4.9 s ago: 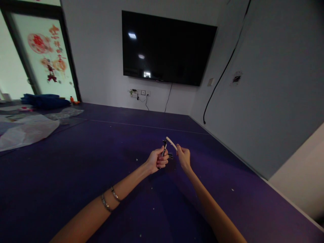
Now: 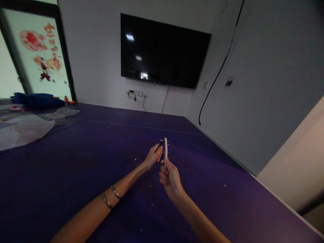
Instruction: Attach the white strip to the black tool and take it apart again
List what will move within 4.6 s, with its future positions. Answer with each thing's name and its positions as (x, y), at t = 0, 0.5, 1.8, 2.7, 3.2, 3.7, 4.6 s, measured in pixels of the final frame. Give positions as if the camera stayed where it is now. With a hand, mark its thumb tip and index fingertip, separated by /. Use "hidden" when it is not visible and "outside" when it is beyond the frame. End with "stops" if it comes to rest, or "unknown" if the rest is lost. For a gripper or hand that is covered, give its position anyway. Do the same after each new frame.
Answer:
white toothbrush-like strip: (166, 153) (164, 157) (166, 145) stops
black and silver razor handle: (158, 147) (158, 149) (156, 155) stops
left hand: (164, 147)/(161, 151) (164, 147)/(161, 151) (158, 150)/(160, 150) stops
right hand: (166, 161)/(163, 165) (165, 162)/(162, 167) (168, 145)/(171, 151) stops

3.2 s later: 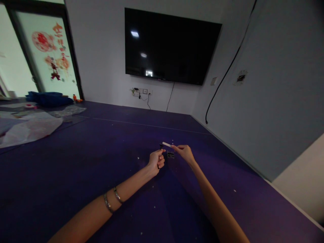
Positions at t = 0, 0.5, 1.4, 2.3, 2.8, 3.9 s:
white toothbrush-like strip: (171, 146) (171, 147) (169, 147) (174, 153) (165, 166) (165, 166)
black and silver razor handle: (160, 155) (160, 155) (160, 156) (156, 140) (158, 141) (160, 142)
left hand: (162, 150)/(165, 151) (161, 151)/(164, 152) (162, 151)/(165, 152) (161, 137)/(162, 137) (163, 138)/(164, 139) (164, 140)/(166, 142)
right hand: (173, 146)/(176, 153) (173, 146)/(175, 153) (171, 146)/(175, 153) (172, 149)/(173, 154) (166, 160)/(168, 162) (172, 154)/(171, 153)

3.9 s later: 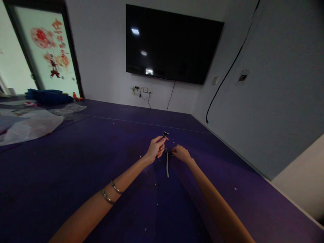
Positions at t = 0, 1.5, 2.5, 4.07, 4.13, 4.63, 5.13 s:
black and silver razor handle: (162, 141) (164, 148) (167, 151) (166, 146) (165, 143) (162, 143) (167, 145)
small dark razor cartridge: (172, 153) (172, 142) (171, 140) (172, 138) (170, 135) (165, 132) (168, 135)
left hand: (166, 139)/(168, 141) (165, 144)/(168, 145) (173, 153)/(169, 151) (170, 146)/(169, 145) (169, 144)/(168, 142) (164, 139)/(167, 139) unknown
right hand: (173, 152)/(172, 152) (177, 146)/(172, 143) (175, 142)/(169, 139) (176, 140)/(173, 134) (176, 140)/(173, 136) (162, 149)/(160, 149) (165, 148)/(166, 153)

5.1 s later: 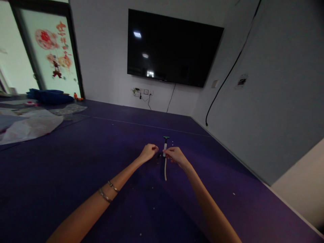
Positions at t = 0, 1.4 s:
black and silver razor handle: (165, 147) (161, 161)
small dark razor cartridge: (167, 138) (164, 152)
right hand: (163, 150)/(164, 155) (160, 165)/(162, 167)

